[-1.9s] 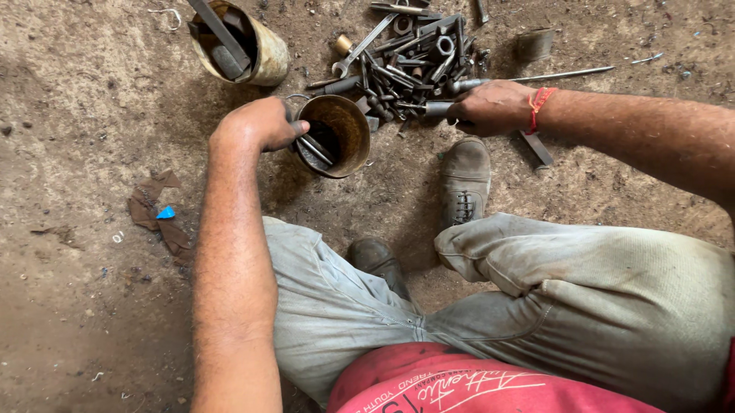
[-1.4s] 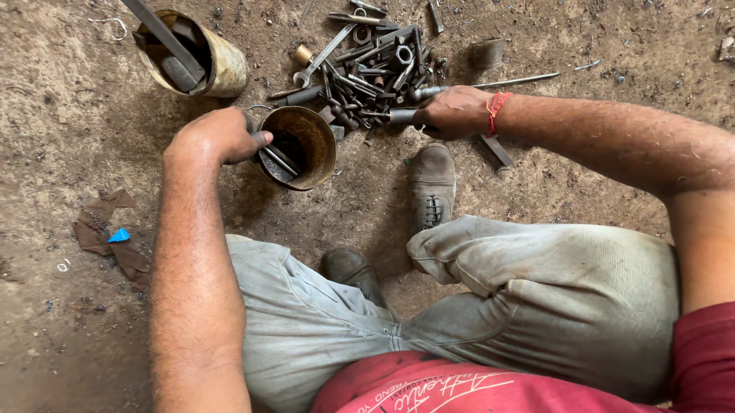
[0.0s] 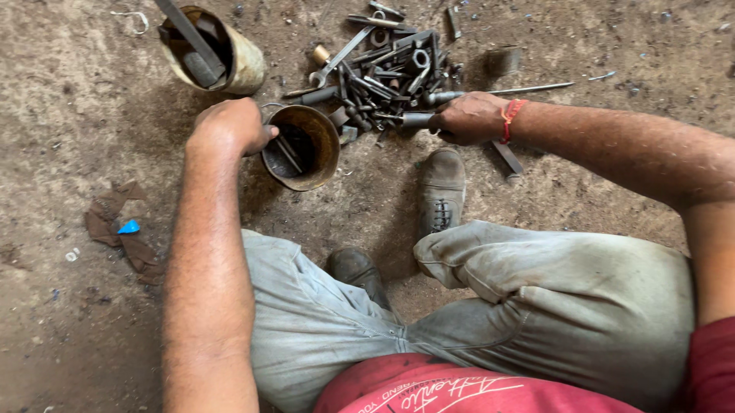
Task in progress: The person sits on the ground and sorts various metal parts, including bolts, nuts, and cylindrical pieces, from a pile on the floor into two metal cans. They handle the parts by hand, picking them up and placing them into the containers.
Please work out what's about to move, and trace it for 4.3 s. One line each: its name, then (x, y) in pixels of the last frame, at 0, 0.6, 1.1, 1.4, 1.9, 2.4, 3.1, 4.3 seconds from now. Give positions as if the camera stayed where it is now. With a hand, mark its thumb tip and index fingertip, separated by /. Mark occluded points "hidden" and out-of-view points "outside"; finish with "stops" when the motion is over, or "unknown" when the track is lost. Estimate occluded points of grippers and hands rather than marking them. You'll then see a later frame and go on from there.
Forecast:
rusty metal can: (300, 147) (310, 146) (314, 147) (313, 147) (311, 147) (308, 151) (292, 155) (285, 163)
slotted steel socket: (419, 119) (413, 120) (412, 122) (410, 123) (412, 136) stops
left hand: (276, 135)/(249, 130) (278, 135)/(250, 133) (281, 134)/(252, 135) (281, 134)/(252, 136) (281, 133)/(252, 138) (276, 136)/(248, 131) (257, 138)/(238, 129) (273, 138)/(246, 131)
right hand: (443, 135)/(436, 130) (447, 125)/(437, 122) (449, 124)/(429, 114) (438, 143)/(420, 112) (441, 148)/(433, 144) (459, 82)/(452, 82) (476, 69)/(473, 72) (447, 56)/(452, 47)

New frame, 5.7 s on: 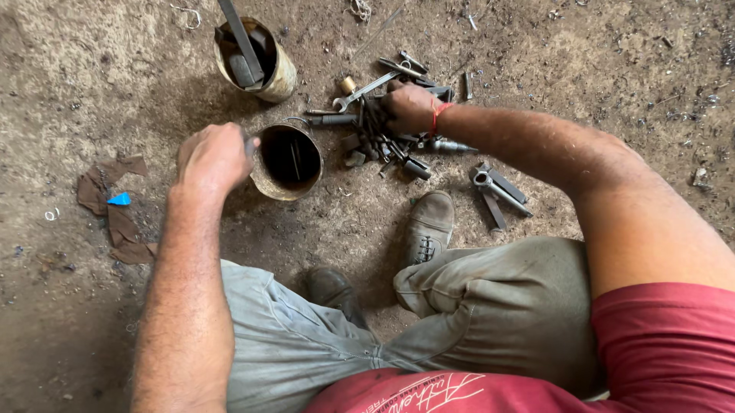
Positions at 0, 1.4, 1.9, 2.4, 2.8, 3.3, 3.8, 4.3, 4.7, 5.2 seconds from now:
bunch of thin steel taps: hidden hidden hidden hidden hidden (403, 167) (363, 142) (348, 113) (341, 122) (332, 117)
left hand: (255, 151)/(240, 162) (342, 128)/(343, 126) (334, 140)/(327, 129) (339, 122)/(344, 124) (352, 129)/(341, 123) (288, 127)/(300, 124) (336, 110)/(337, 124) (334, 90)/(335, 97) (327, 109)/(329, 119) (333, 137)/(322, 152)
right hand: (385, 122)/(391, 115) (387, 86)/(388, 79) (399, 94)/(407, 95) (401, 101)/(405, 101) (369, 161)/(366, 169) (373, 132)/(370, 139) (343, 98)/(329, 116) (353, 93)/(328, 103) (334, 117)/(331, 127) (340, 104)/(326, 107)

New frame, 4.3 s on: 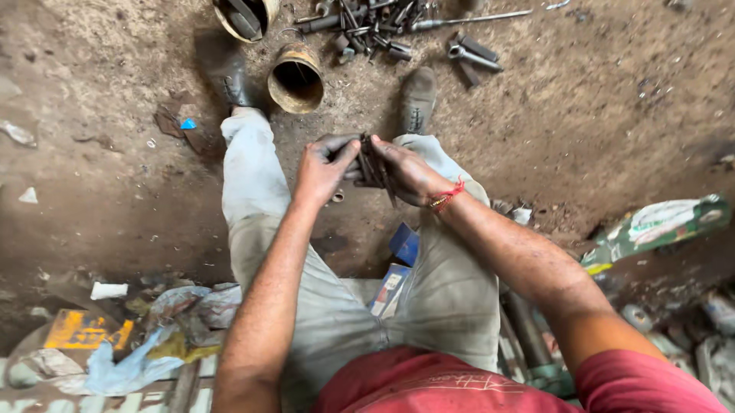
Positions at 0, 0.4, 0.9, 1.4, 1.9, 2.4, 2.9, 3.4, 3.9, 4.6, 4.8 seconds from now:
bunch of thin steel taps: (374, 164) (367, 139) (358, 166) (368, 162) (366, 162) (369, 162) (370, 161) (372, 164) (372, 164) (356, 134) hidden
left hand: (355, 145)/(357, 140) (353, 178)/(356, 178) (364, 200)/(356, 202) (376, 213)/(357, 223) (372, 212)/(368, 220) (375, 216)/(351, 223) (376, 219)/(352, 225) (374, 221)/(349, 227) (370, 222)/(345, 227) (362, 201)/(356, 200) (363, 204)/(358, 209)
right hand: (375, 140)/(351, 149) (360, 140)/(358, 141) (364, 159)/(350, 149) (374, 152)/(359, 144) (368, 156)/(356, 146) (370, 157)/(358, 147) (370, 159)/(361, 151) (373, 161)/(366, 154) (372, 162)/(365, 156) (355, 152)/(361, 137) (361, 141)/(365, 128)

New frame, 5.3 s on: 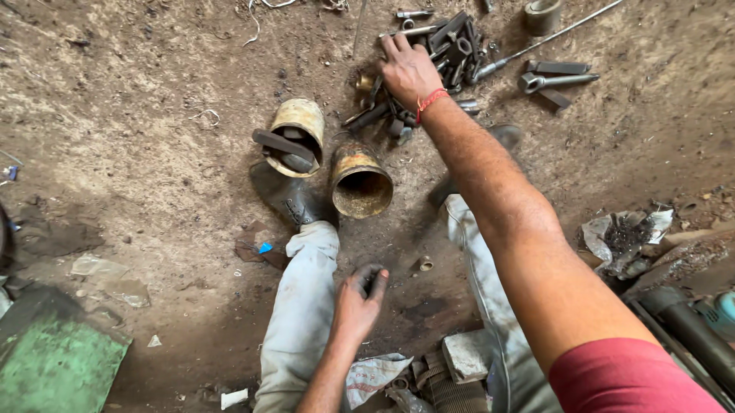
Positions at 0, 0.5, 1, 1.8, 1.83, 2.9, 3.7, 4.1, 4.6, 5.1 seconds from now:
rusty metal can: (361, 181) (361, 181) (361, 181) (361, 181) (361, 181) (361, 181) (361, 181) (361, 181) (355, 182) (414, 103)
silver combination wrench: (377, 87) (377, 100) (377, 68) (364, 217) (358, 213) (455, 116) stops
thick dark metal cylinder: (367, 117) (367, 117) (367, 117) (367, 117) (367, 117) (389, 153) (567, 324) stops
left hand: (384, 274)/(382, 275) (390, 267)/(389, 269) (388, 266)/(389, 268) (391, 268)/(389, 273) (391, 269)/(389, 273) (387, 258)/(386, 260) (386, 263)/(386, 265) (383, 259)/(383, 260) (383, 266)/(384, 265) (376, 162)/(352, 149)
right hand: (390, 74)/(382, 66) (405, 105)/(401, 91) (365, 94)/(386, 102) (373, 232)/(378, 222) (370, 235)/(376, 223) (396, 169)/(399, 142) (387, 140)/(400, 145) (394, 148)/(402, 150) (374, 187)/(382, 169) (444, 112)/(444, 99)

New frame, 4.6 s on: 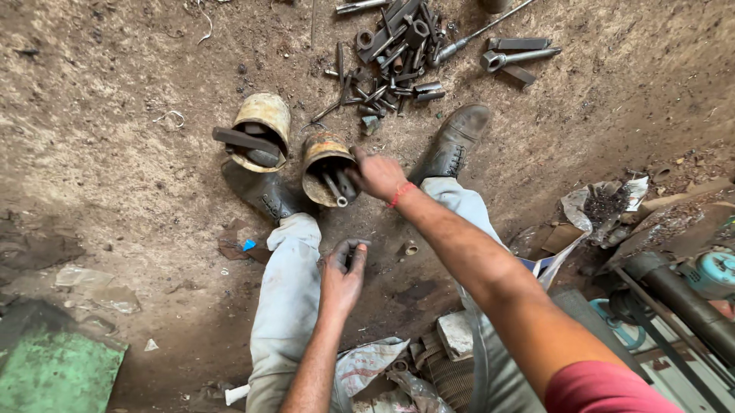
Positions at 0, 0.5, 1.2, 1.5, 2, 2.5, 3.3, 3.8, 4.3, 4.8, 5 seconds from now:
rusty metal can: (330, 170) (373, 80) (413, 42) (442, 76) (435, 117) (468, 110) (576, 397) stops
long steel tap: (361, 6) (361, 6) (361, 6) hidden hidden hidden (469, 30) (451, 51) (451, 51) hidden hidden
left hand: (363, 247)/(365, 246) (339, 142)/(319, 134) (348, 20)/(337, 16) (372, 38)/(357, 42) (369, 62)/(346, 61) (368, 25)/(339, 18) (393, 160)/(386, 156) (405, 126)/(392, 114) (402, 150)/(389, 143) (442, 111)/(430, 87) (435, 136)/(428, 112)
right hand: (350, 173)/(357, 155) (403, 87)/(402, 74) (427, 102)/(420, 79) (426, 112)/(415, 91) (417, 113)/(411, 99) (446, 68)/(431, 45) (516, 135)/(519, 112) (469, 90)/(454, 70) (481, 98)/(480, 84) (488, 102)/(493, 85) (476, 106)/(450, 94)

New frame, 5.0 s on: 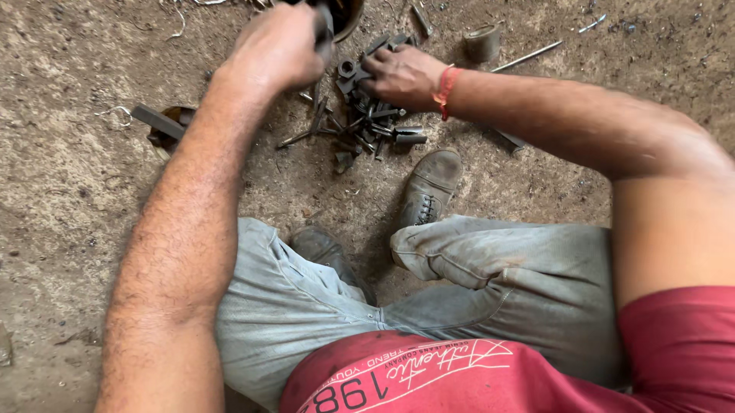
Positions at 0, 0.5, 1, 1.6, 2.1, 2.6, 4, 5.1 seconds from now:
left hand: (320, 51)/(317, 37) (305, 83)/(304, 81) (305, 84)/(306, 83) (318, 96)/(310, 96) (301, 84)/(299, 80) (276, 83)/(283, 78) (283, 80)/(285, 87) (284, 77)/(284, 80)
right hand: (389, 88)/(364, 75) (371, 65)/(374, 74) (391, 113)/(379, 91) (388, 110)/(371, 98) (364, 60)/(366, 53) (341, 18)/(348, 19) (387, 82)/(377, 80) (369, 101)/(358, 96)

